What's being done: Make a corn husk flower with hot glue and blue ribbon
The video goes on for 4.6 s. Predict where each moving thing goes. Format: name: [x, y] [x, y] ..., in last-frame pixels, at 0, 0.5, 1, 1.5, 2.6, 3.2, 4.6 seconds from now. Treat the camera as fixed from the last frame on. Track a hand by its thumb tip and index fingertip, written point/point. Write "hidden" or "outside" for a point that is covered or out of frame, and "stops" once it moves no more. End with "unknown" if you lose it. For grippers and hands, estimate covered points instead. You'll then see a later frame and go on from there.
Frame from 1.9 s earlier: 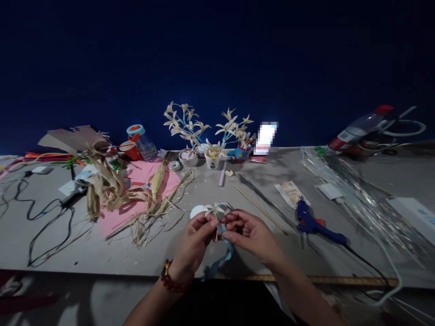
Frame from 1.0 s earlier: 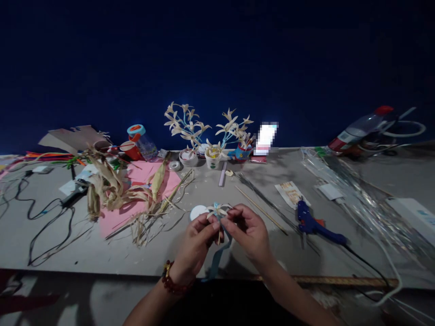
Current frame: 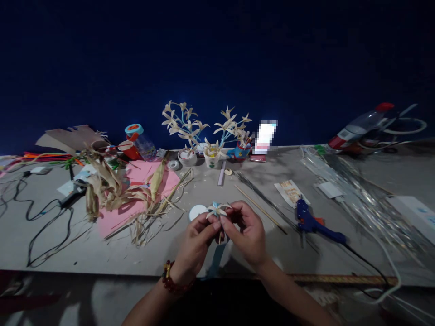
left hand: [220, 223]/[217, 227] [220, 223]/[217, 228] [219, 226]/[216, 229] [218, 225]/[215, 226] [218, 222]/[216, 225] [214, 217]/[210, 220] [218, 222]/[216, 224]
right hand: [221, 217]/[227, 216] [222, 219]/[224, 215] [218, 220]/[222, 218] [217, 220]/[220, 215] [219, 222]/[223, 218] [231, 223]/[230, 220] [227, 230]/[228, 233]

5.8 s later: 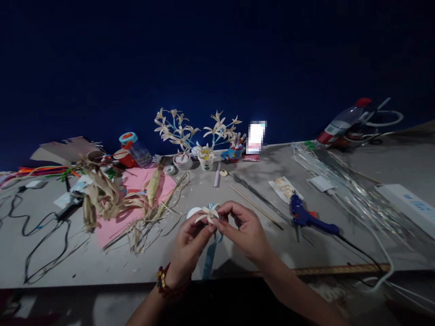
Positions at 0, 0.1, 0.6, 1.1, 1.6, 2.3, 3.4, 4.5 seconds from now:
corn husk flower with blue ribbon: [210, 216] [210, 215] [209, 217] [209, 220] [211, 220] [220, 222] [218, 213] [219, 208]
left hand: [213, 225]/[212, 226] [212, 226]/[212, 225] [211, 228]/[214, 225] [212, 233]/[214, 229] [215, 233]/[218, 231] [224, 238]/[219, 241] [216, 225]/[217, 228] [216, 219]/[219, 222]
right hand: [214, 220]/[218, 220] [213, 219]/[218, 219] [213, 221]/[216, 219] [212, 227]/[212, 224] [213, 226]/[212, 218] [224, 230]/[223, 228] [219, 219]/[223, 222] [222, 213]/[221, 217]

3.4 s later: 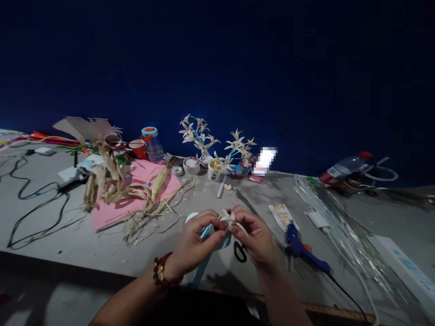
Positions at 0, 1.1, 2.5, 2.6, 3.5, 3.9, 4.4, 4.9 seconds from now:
left hand: [226, 230]/[224, 234] [225, 226]/[227, 229] [230, 225]/[227, 224] [228, 222]/[228, 225] [232, 228]/[227, 229] [231, 228]/[228, 232] [224, 223]/[225, 222] [230, 220]/[225, 215]
right hand: [230, 226]/[231, 230] [231, 221]/[231, 224] [234, 222]/[234, 224] [233, 221]/[233, 222] [233, 223]/[236, 228] [233, 223]/[237, 229] [234, 225]/[240, 229] [232, 220]/[235, 224]

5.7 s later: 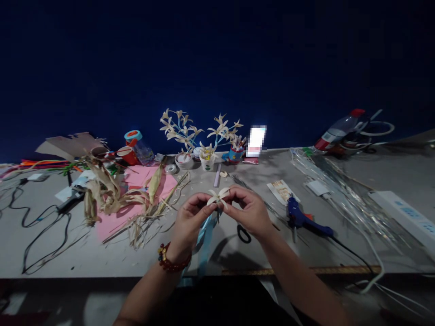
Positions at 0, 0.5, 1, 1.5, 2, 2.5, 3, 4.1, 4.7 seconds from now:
corn husk flower with blue ribbon: [217, 198] [215, 204] [212, 205] [211, 204] [212, 207] [215, 208] [214, 206] [210, 213] [212, 213]
left hand: [215, 204]/[212, 200] [213, 208]/[209, 204] [212, 211]/[208, 209] [214, 210]/[209, 206] [214, 212]/[213, 208] [218, 213]/[217, 210] [217, 211]/[215, 206] [215, 218]/[210, 209] [216, 218]/[213, 212]
right hand: [219, 203]/[224, 206] [216, 208]/[221, 214] [214, 210]/[224, 214] [216, 216]/[220, 214] [218, 215]/[220, 212] [219, 217]/[223, 218] [219, 215]/[220, 216] [216, 219]/[217, 220] [218, 221]/[220, 220]

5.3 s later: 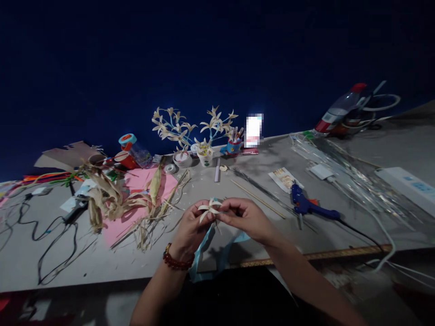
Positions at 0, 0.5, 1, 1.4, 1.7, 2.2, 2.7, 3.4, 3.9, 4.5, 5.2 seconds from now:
right hand: [216, 216]/[219, 217] [215, 221]/[221, 220] [217, 218]/[222, 222] [216, 219]/[217, 221] [216, 219]/[215, 221] [217, 216]/[218, 220] [216, 219]/[222, 223] [215, 221]/[222, 226] [219, 216]/[221, 221] [218, 218]/[223, 223] [216, 219]/[217, 219]

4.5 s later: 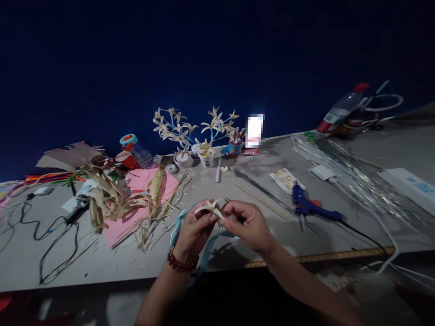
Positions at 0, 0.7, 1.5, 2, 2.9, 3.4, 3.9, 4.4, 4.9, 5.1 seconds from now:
left hand: [216, 216]/[214, 212] [215, 216]/[209, 214] [214, 215]/[210, 213] [214, 215]/[211, 211] [215, 216]/[210, 212] [213, 219]/[212, 217] [212, 216]/[210, 212] [212, 220]/[209, 215] [210, 222]/[205, 221] [209, 222]/[204, 221]
right hand: [218, 219]/[223, 224] [217, 220]/[217, 220] [216, 220]/[227, 223] [219, 220]/[224, 223] [215, 222]/[221, 223] [218, 223]/[224, 226] [215, 223]/[221, 225] [214, 224]/[222, 226] [213, 228]/[219, 229] [212, 231]/[221, 231]

